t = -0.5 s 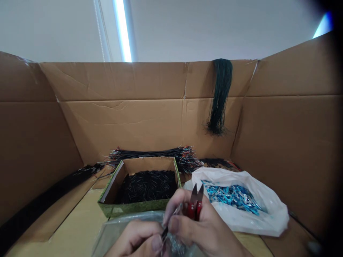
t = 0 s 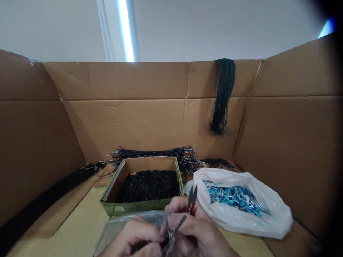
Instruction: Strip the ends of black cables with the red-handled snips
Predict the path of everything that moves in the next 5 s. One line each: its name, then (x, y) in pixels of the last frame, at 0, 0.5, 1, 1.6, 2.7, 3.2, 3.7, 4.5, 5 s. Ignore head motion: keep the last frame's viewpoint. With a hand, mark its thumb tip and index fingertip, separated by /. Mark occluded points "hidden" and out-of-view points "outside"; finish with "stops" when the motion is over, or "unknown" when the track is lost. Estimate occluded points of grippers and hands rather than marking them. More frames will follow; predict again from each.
black cable: (165, 241) (157, 209) (159, 214) (158, 208) (146, 252) (143, 256) (143, 250) (149, 246) (153, 246)
red-handled snips: (191, 204) (199, 222) (185, 239) (177, 239) (174, 246) (162, 248) (158, 243) (159, 241) (177, 251)
right hand: (169, 218)/(169, 222) (168, 211)/(166, 204) (177, 212)/(164, 213) (169, 217)/(163, 225) (162, 255)/outside outside (158, 249)/outside (161, 245)/(162, 255) outside

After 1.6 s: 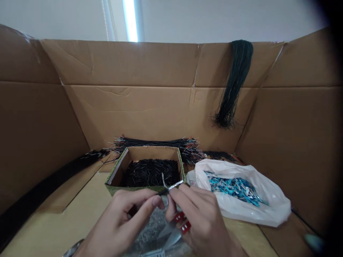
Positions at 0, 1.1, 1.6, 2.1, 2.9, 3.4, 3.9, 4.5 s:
black cable: (162, 193) (149, 231) (146, 234) (146, 228) (152, 226) (155, 226) (158, 228) (154, 229)
red-handled snips: (180, 221) (175, 227) (164, 228) (160, 223) (160, 222) (178, 231) (168, 232) (180, 237)
left hand: (162, 198)/(161, 220) (147, 240)/outside (145, 241)/outside (147, 237)/outside (151, 235)/outside (155, 234)/(152, 253) (158, 237)/outside (154, 235)/outside
right hand: (173, 202)/(167, 209) (164, 234)/(171, 253) (157, 236)/(160, 251) (160, 229)/(161, 235) (163, 225)/(163, 234) (170, 238)/(173, 242) (171, 235)/(172, 249) (173, 237)/(179, 254)

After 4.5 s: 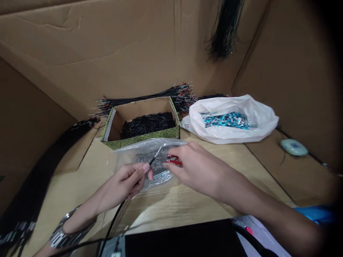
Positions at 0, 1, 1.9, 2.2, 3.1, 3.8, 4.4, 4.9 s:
black cable: (151, 161) (155, 161) (157, 159) (158, 157) (156, 159) (154, 152) (158, 154) (150, 146)
red-handled snips: (174, 161) (173, 159) (179, 159) hidden hidden (172, 156) (177, 143) (182, 129)
left hand: (151, 164)/(151, 182) (155, 167)/(150, 183) (157, 163)/(159, 177) (157, 160)/(157, 178) (154, 160)/(157, 180) (152, 155)/(155, 166) (156, 155)/(156, 169) (150, 147)/(156, 159)
right hand: (168, 162)/(174, 170) (170, 162)/(173, 166) (176, 160)/(181, 171) (170, 161)/(169, 169) (170, 160)/(170, 169) (169, 156)/(168, 163) (175, 169)/(167, 164) (172, 135)/(175, 137)

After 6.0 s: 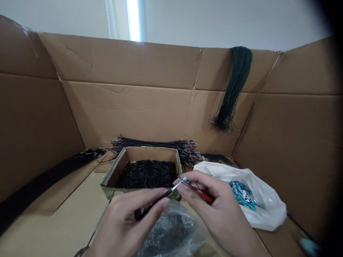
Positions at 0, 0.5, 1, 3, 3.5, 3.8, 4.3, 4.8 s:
black cable: (167, 193) (165, 196) (156, 190) (165, 190) (166, 191) (165, 191) (165, 197) (166, 196)
left hand: (166, 203)/(172, 195) (166, 207)/(169, 209) (160, 194)/(160, 207) (169, 194)/(170, 217) (170, 193)/(172, 214) (169, 193)/(170, 217) (168, 203)/(169, 228) (164, 198)/(170, 206)
right hand: (177, 185)/(174, 191) (172, 193)/(171, 195) (182, 196)/(175, 184) unknown

